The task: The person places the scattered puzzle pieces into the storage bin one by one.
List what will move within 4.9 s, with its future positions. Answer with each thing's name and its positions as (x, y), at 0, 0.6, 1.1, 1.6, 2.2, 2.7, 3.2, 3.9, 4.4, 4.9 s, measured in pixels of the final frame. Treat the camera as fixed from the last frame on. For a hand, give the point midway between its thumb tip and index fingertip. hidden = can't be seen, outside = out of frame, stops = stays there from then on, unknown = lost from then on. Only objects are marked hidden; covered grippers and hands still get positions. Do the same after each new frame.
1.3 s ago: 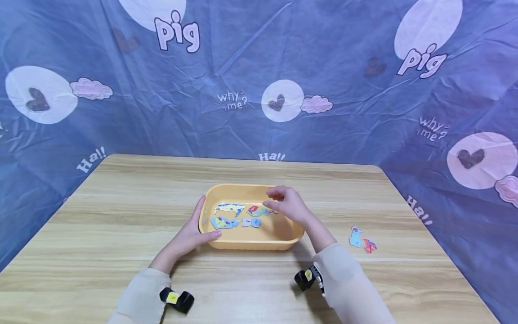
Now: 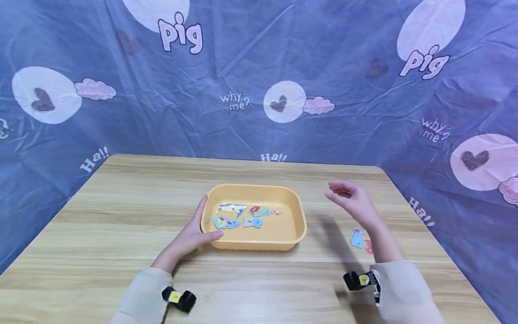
light blue puzzle piece: (358, 238) (358, 238) (358, 238) (358, 238) (357, 237) (357, 237) (357, 237) (352, 234) (351, 232) (351, 229)
right hand: (334, 190) (360, 206) (371, 220) (374, 232) (367, 236) stops

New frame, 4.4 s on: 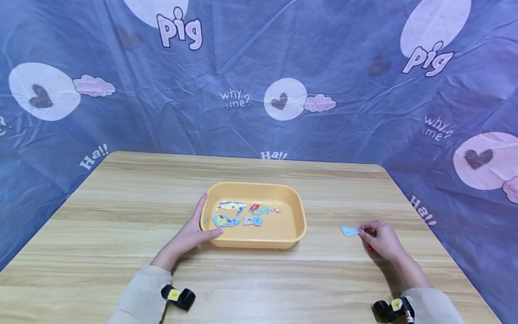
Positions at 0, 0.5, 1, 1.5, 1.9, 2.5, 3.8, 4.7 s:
light blue puzzle piece: (351, 231) (352, 228) (353, 230) (352, 230) (353, 229) (349, 214) (314, 190) (280, 194)
right hand: (368, 233) (369, 233) (370, 233) (370, 233) (371, 233) (367, 220) (331, 196) (295, 200)

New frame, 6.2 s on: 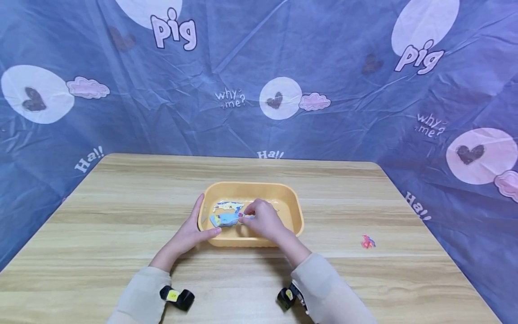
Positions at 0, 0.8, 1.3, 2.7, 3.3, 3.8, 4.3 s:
light blue puzzle piece: (230, 218) (225, 225) (224, 227) (227, 234) stops
right hand: (245, 219) (238, 230) (236, 233) (235, 223) (244, 211) (269, 200) (310, 197)

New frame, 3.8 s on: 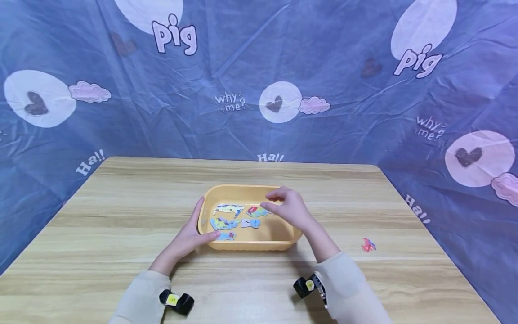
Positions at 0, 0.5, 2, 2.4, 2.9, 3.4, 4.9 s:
right hand: (269, 203) (310, 199) (377, 230) (381, 241) (380, 250) (378, 248) (375, 243)

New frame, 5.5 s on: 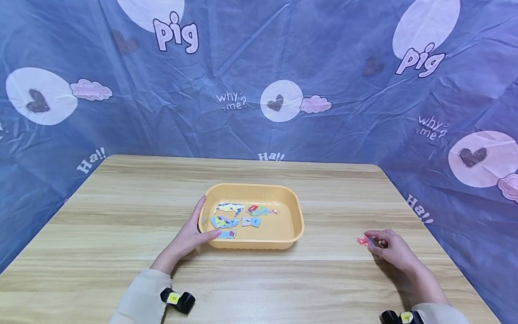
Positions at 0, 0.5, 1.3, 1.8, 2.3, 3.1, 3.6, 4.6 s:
red and blue puzzle piece: (366, 241) (366, 241) (363, 237) (354, 229) (338, 213) (314, 196) (299, 195) (267, 207)
right hand: (375, 243) (376, 245) (376, 243) (363, 232) (347, 216) (323, 200) (306, 198) (276, 210)

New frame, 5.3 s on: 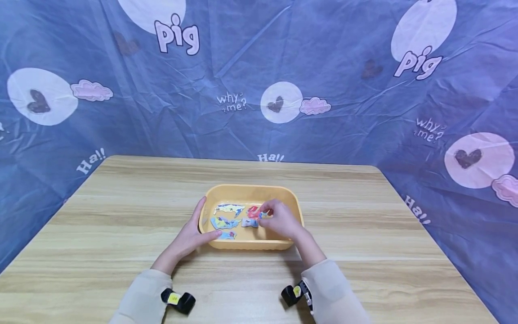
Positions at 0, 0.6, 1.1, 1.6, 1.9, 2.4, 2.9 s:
red and blue puzzle piece: (257, 215) (252, 223) (252, 226) (251, 229) (251, 235) stops
right hand: (263, 220) (259, 228) (259, 231) (258, 233) (257, 236) (257, 227) (259, 219)

